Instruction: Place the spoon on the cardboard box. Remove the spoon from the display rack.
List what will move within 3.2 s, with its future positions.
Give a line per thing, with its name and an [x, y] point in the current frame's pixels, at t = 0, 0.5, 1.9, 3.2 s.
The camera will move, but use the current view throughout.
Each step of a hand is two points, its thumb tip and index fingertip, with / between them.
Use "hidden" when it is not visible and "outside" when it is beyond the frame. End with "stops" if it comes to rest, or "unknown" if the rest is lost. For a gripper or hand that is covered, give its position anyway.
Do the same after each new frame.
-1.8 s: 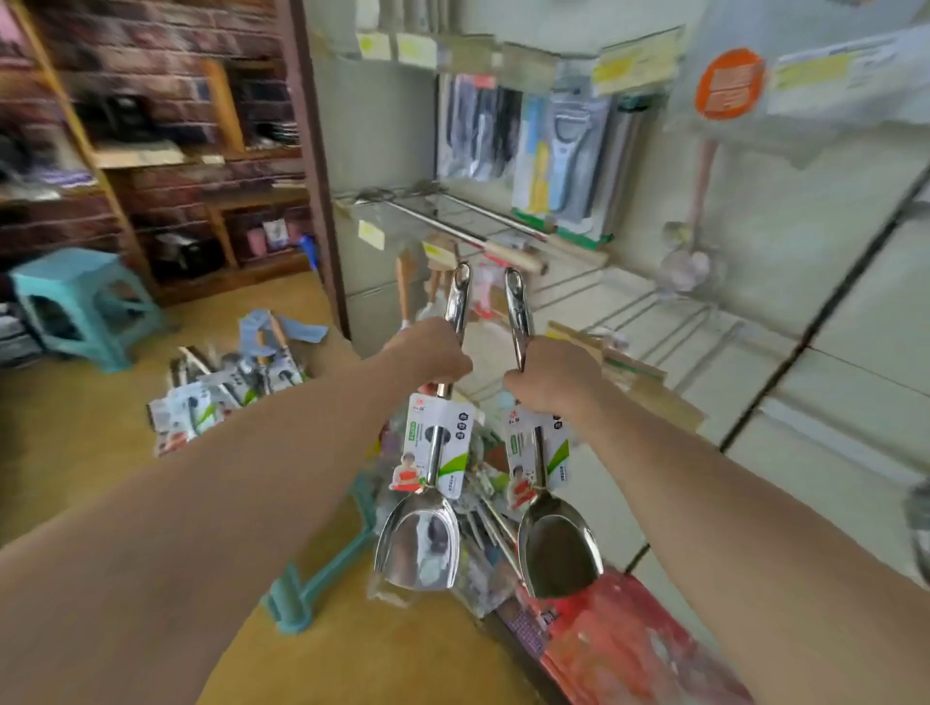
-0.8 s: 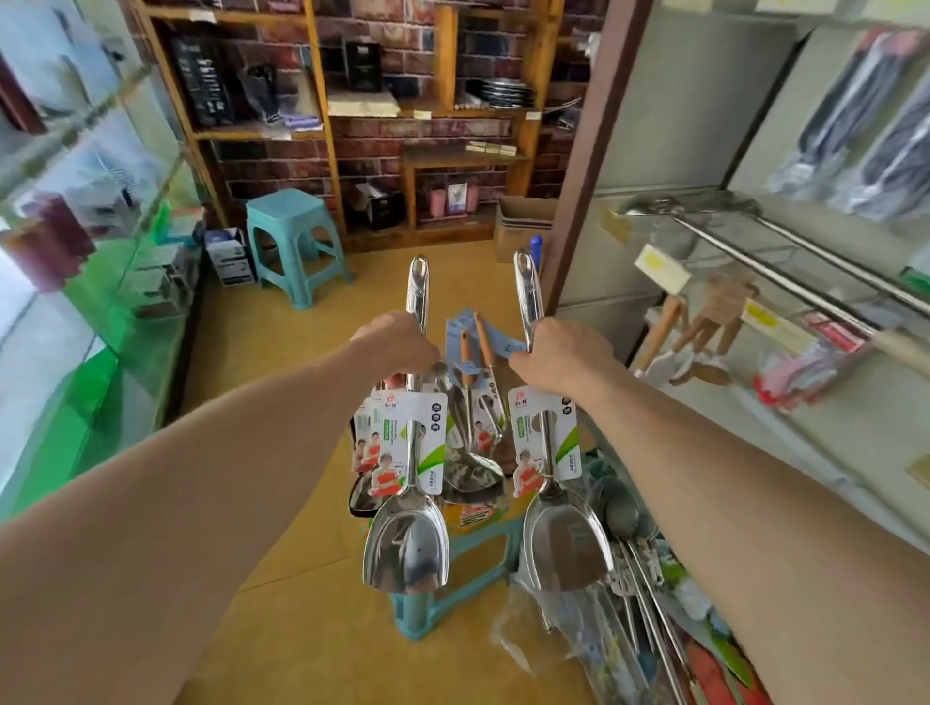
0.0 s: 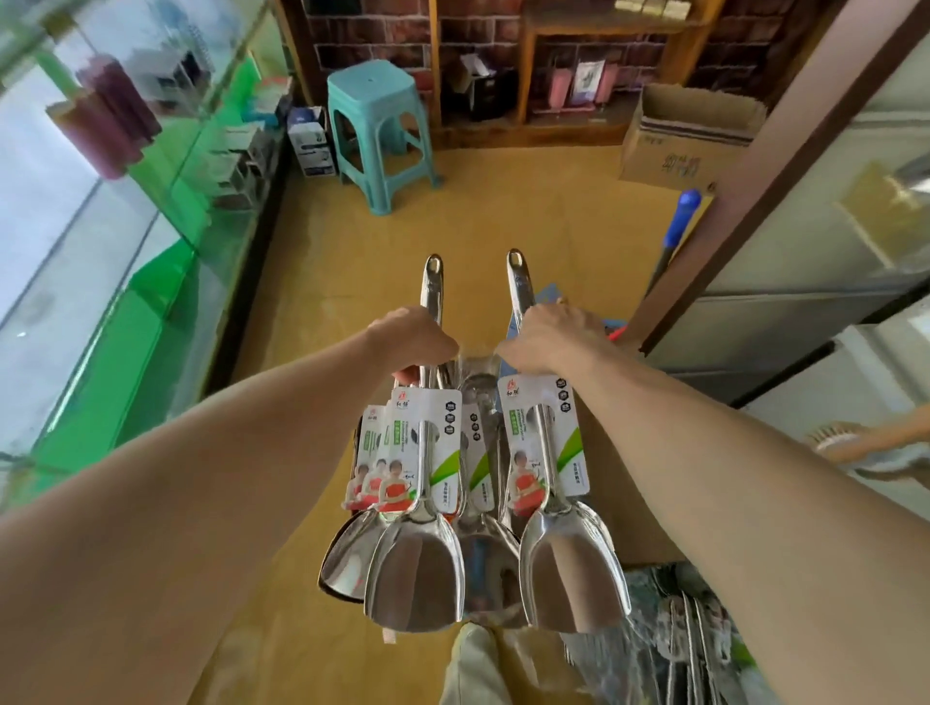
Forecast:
steel spatula with card label: [424, 455] [431, 456] [433, 482] outside
steel spatula with card label: [545, 443] [532, 435] [534, 470] outside
left hand: [447, 342]/[421, 350] [439, 365]/[420, 370] [433, 402]/[430, 383] unknown
right hand: [501, 336]/[533, 333] [495, 352]/[516, 349] [535, 399]/[544, 377] unknown

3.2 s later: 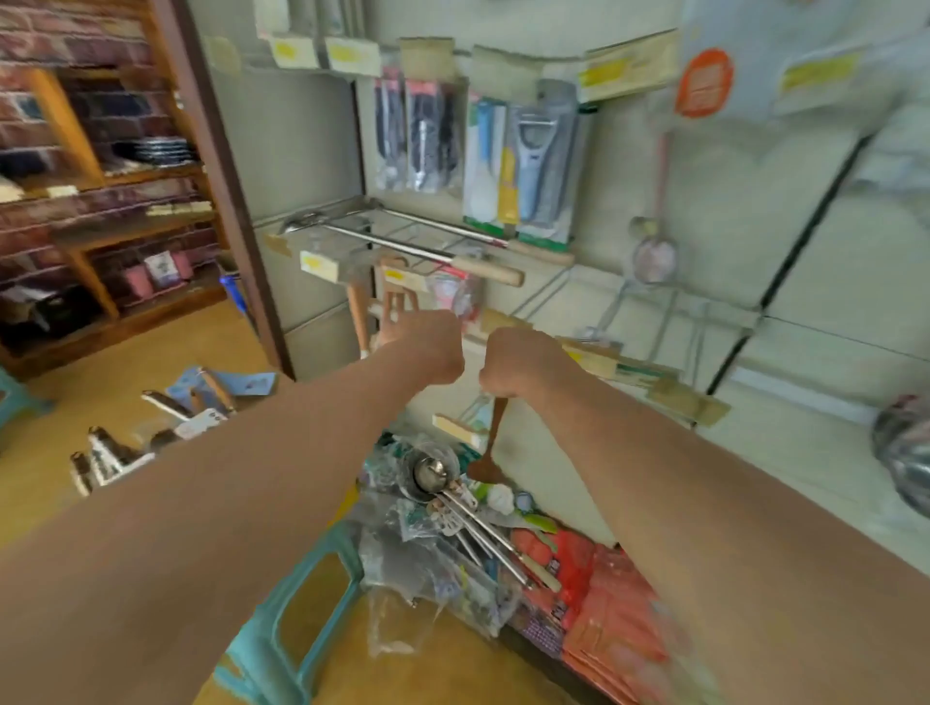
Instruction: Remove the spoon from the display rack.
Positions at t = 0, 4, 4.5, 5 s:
left hand: [445, 349]/[441, 327] outside outside outside
right hand: [498, 367]/[494, 360] outside outside outside

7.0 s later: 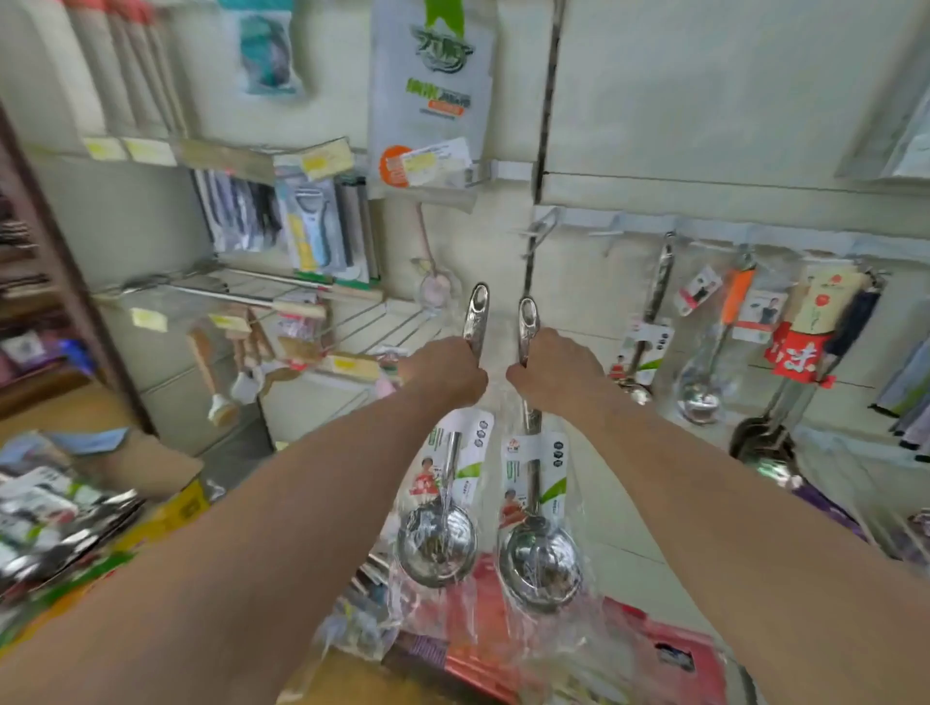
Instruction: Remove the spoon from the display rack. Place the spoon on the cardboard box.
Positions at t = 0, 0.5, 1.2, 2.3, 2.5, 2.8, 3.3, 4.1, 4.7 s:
steel ladle in plastic bag: [533, 462] [279, 438] outside [33, 478] [45, 489] [41, 486] [31, 481] outside outside
steel ladle in plastic bag: [453, 448] [227, 459] outside outside outside outside outside outside outside
left hand: [473, 369]/[462, 372] [228, 378]/[227, 376] outside outside outside outside outside outside [215, 364]/[223, 338]
right hand: [516, 361]/[533, 349] [274, 355]/[294, 350] outside outside outside outside outside/[8, 458] [43, 418]/[66, 412] [252, 372]/[267, 369]

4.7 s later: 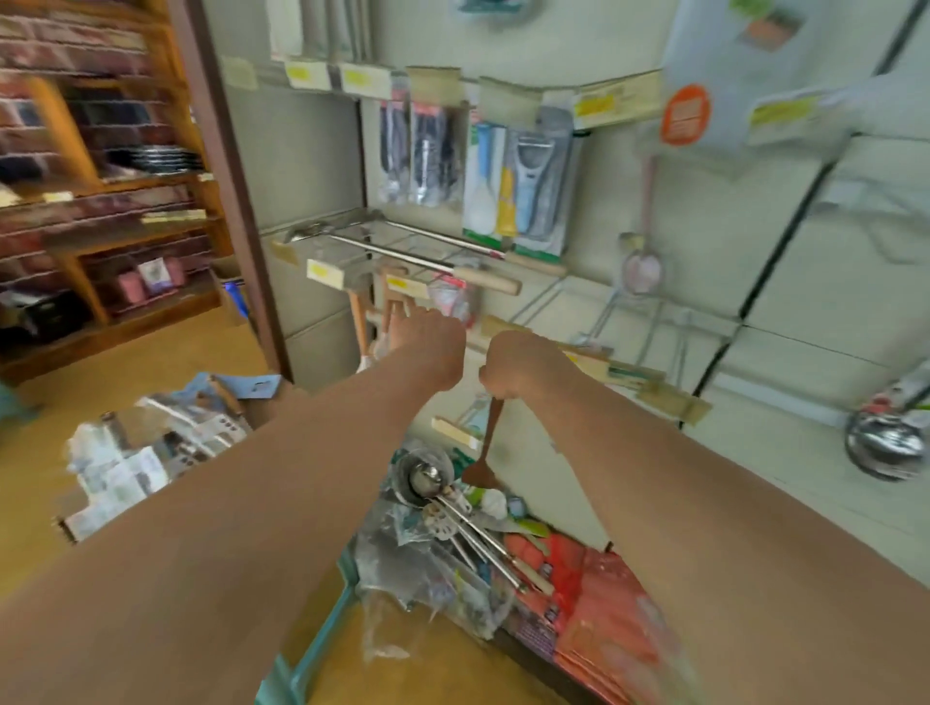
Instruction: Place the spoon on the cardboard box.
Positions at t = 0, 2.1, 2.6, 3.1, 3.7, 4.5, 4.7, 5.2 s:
unwrapped steel ladle with card label: [901, 407] [901, 407] outside outside outside outside outside outside
left hand: [445, 350]/[445, 317] outside/[927, 337] outside/[918, 343] outside outside outside outside outside

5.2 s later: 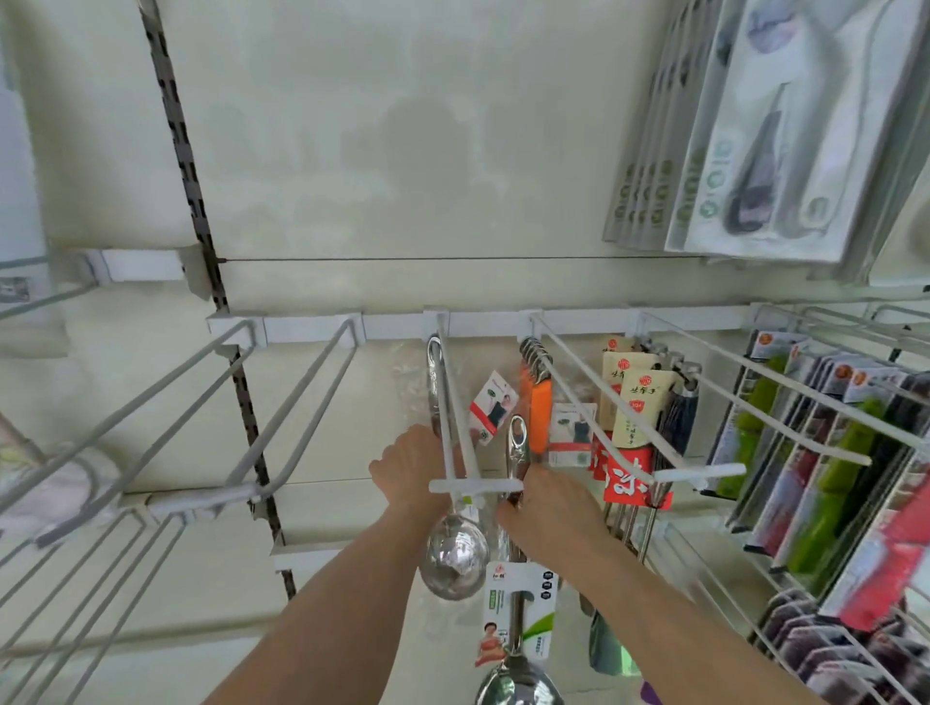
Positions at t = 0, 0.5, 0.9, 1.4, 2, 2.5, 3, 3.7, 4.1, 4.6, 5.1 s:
unwrapped steel ladle with card label: [517, 584] [512, 582] [514, 588] [540, 683] outside hidden hidden hidden hidden outside outside
steel ladle in plastic bag: [446, 468] [445, 470] [453, 501] [438, 663] outside hidden hidden hidden hidden hidden hidden
left hand: [471, 433]/[442, 460] [444, 419]/[435, 428] [452, 436]/[445, 447] [442, 561]/[425, 553] outside unknown
right hand: [496, 492]/[514, 502] [487, 482]/[508, 488] [495, 489]/[508, 493] [520, 575]/[538, 589] outside unknown

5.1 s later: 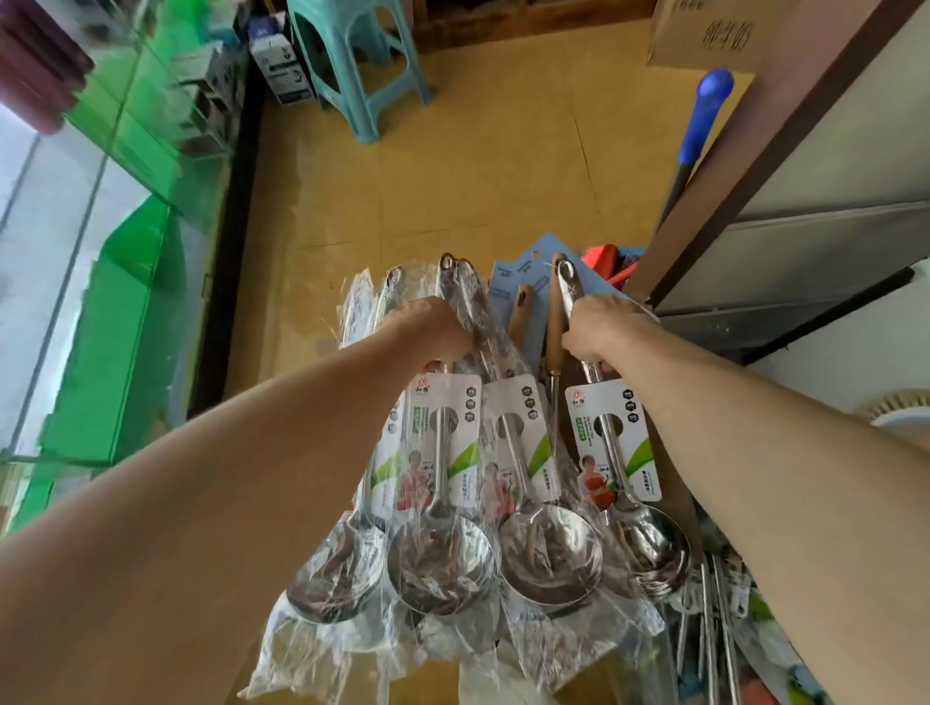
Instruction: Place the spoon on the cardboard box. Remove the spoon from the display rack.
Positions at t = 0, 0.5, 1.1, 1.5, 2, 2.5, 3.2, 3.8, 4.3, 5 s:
unwrapped steel ladle with card label: [610, 440] [616, 440] [613, 473] [613, 473] hidden hidden hidden hidden hidden hidden
steel ladle in plastic bag: [442, 439] [445, 439] [464, 467] [464, 467] hidden hidden hidden hidden hidden hidden
left hand: [454, 342]/[432, 340] [468, 347]/[442, 328] [448, 399]/[459, 342] [508, 628]/[536, 557] unknown
right hand: [585, 335]/[585, 327] [598, 336]/[602, 325] [587, 424]/[586, 389] outside unknown

